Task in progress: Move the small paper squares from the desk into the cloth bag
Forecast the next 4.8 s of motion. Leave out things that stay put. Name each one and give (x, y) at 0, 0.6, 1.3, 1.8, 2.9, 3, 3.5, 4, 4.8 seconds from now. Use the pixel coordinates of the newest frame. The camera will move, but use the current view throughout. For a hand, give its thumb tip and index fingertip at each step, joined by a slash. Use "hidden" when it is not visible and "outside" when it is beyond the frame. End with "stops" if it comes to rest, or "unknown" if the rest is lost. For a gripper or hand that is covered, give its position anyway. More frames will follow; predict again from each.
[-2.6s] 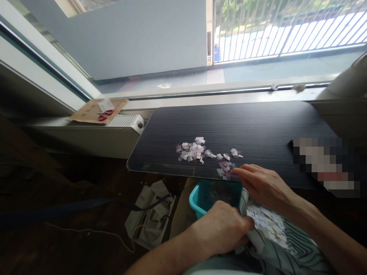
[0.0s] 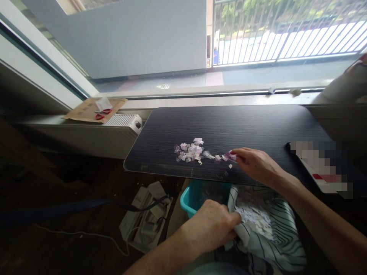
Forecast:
teal plastic basket: (205, 199) (205, 198) (205, 199) (204, 199) (203, 199) (204, 199) (203, 199) (197, 200) (196, 201)
striped cloth bag: (265, 224) (265, 223) (264, 223) (263, 222) (261, 222) (262, 221) (261, 220) (252, 216) (252, 218)
clear pink ruler: (232, 156) (244, 157) (240, 157) (238, 161) (242, 166) (248, 166) (255, 172) (257, 180) (238, 164)
left hand: (235, 234)/(232, 226) (234, 232)/(232, 226) (233, 231)/(231, 224) (233, 230)/(231, 224) (232, 231)/(229, 224) (232, 230)/(229, 224) (232, 228)/(229, 223) (226, 229)/(222, 226) (224, 231)/(221, 226)
right hand: (240, 157)/(230, 154) (255, 156)/(246, 154) (249, 155)/(240, 154) (246, 160)/(236, 159) (252, 165)/(243, 165) (255, 165)/(246, 164) (263, 171)/(253, 172) (266, 180)/(253, 178) (246, 164)/(235, 163)

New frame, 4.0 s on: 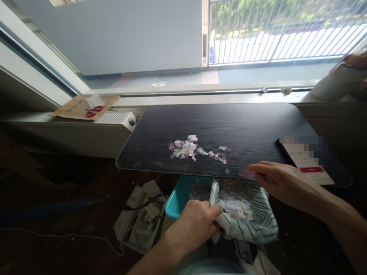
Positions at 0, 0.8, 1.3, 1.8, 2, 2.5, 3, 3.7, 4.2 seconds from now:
clear pink ruler: (248, 174) (230, 160) (228, 162) (227, 161) (226, 154) (220, 160) (218, 161) (220, 163) (232, 170)
right hand: (256, 174)/(244, 173) (237, 160)/(228, 159) (237, 162)/(227, 160) (235, 161)/(227, 160) (234, 156)/(224, 153) (227, 158)/(219, 158) (223, 158)/(216, 161) (226, 162)/(217, 164) (241, 168)/(231, 168)

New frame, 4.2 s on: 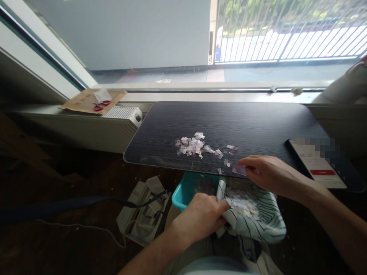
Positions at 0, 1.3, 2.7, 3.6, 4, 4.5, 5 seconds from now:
teal plastic basket: (196, 192) (199, 192) (200, 192) (204, 192) (201, 191) (205, 192) (182, 192)
striped cloth bag: (251, 209) (255, 211) (257, 212) (262, 214) (256, 212) (262, 218) (232, 203)
clear pink ruler: (240, 169) (237, 152) (238, 145) (225, 160) (213, 167) (223, 175) (221, 135)
left hand: (223, 218)/(221, 214) (228, 219)/(225, 215) (229, 219)/(226, 215) (234, 220)/(231, 213) (229, 218)/(226, 212) (235, 220)/(230, 213) (208, 213)/(206, 211)
right hand: (250, 167)/(239, 166) (247, 151)/(237, 148) (245, 144)/(237, 143) (232, 163)/(223, 160) (222, 169)/(213, 167) (238, 179)/(225, 174) (226, 137)/(219, 136)

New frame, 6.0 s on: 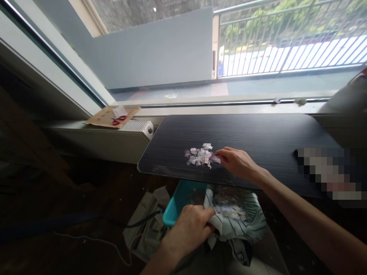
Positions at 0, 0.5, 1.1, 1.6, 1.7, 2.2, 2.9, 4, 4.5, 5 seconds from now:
teal plastic basket: (186, 202) (184, 201) (186, 201) (188, 201) (188, 201) (189, 201) (189, 202) (183, 202) (174, 203) (176, 203)
striped cloth bag: (235, 213) (231, 211) (234, 212) (236, 213) (236, 212) (238, 212) (239, 214) (230, 210) (220, 207) (221, 208)
clear pink ruler: (216, 157) (219, 151) (229, 154) (230, 156) (233, 155) (229, 158) (239, 160) (218, 161) (219, 155) (217, 161)
left hand: (213, 225)/(211, 224) (207, 220)/(207, 221) unknown
right hand: (223, 156)/(217, 155) (221, 150)/(216, 150) (235, 153)/(230, 154) (238, 155)/(233, 157) (239, 154)/(233, 155) (236, 156)/(231, 159) (246, 160)/(240, 161) (223, 161)/(219, 163) (223, 154)/(219, 155) (223, 160)/(218, 162)

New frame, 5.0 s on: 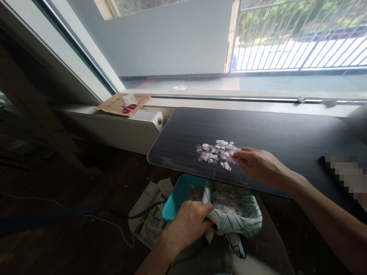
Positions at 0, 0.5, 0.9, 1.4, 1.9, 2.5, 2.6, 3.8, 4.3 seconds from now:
teal plastic basket: (185, 198) (185, 198) (187, 197) (188, 198) (190, 197) (191, 197) (191, 198) (207, 197) (208, 197)
striped cloth bag: (232, 209) (234, 209) (235, 208) (237, 210) (239, 209) (242, 211) (242, 211) (263, 220) (265, 220)
clear pink ruler: (232, 159) (231, 164) (242, 168) (225, 164) (237, 170) (239, 176) (238, 183) (233, 160) (229, 170)
left hand: (210, 219)/(209, 218) (210, 219)/(210, 219) (212, 220)/(212, 218) (213, 221)/(213, 219) (217, 219)/(214, 219) (217, 219)/(216, 219) (217, 219)/(216, 219) (236, 226)/(233, 220) (238, 226)/(235, 219)
right hand: (240, 159)/(233, 161) (238, 163)/(231, 166) (250, 167)/(242, 170) (232, 163)/(225, 166) (243, 170)/(237, 172) (249, 179)/(238, 179) (248, 180)/(238, 181) (241, 161)/(233, 160) (240, 169)/(232, 168)

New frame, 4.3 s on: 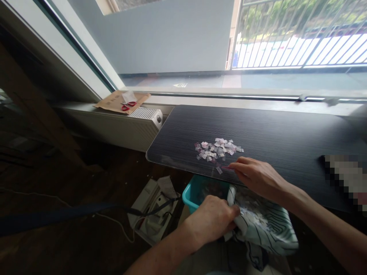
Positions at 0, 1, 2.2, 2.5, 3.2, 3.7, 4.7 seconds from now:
teal plastic basket: (206, 195) (207, 195) (211, 196) (207, 195) (192, 194) (193, 195) (197, 195)
striped cloth bag: (262, 218) (262, 219) (268, 221) (263, 219) (242, 213) (241, 214) (248, 216)
clear pink ruler: (227, 169) (229, 157) (241, 171) (233, 165) (234, 156) (242, 158) (250, 162)
left hand: (235, 224)/(233, 217) (236, 224)/(232, 217) (239, 224)/(235, 217) (235, 221)/(232, 216) (219, 220)/(217, 215) (217, 221)/(216, 217) (222, 223)/(220, 219)
right hand: (238, 167)/(230, 167) (236, 162)/(229, 161) (249, 175)/(242, 170) (237, 169)/(231, 167) (239, 155)/(232, 156) (252, 158)/(243, 159) (257, 162)/(250, 165)

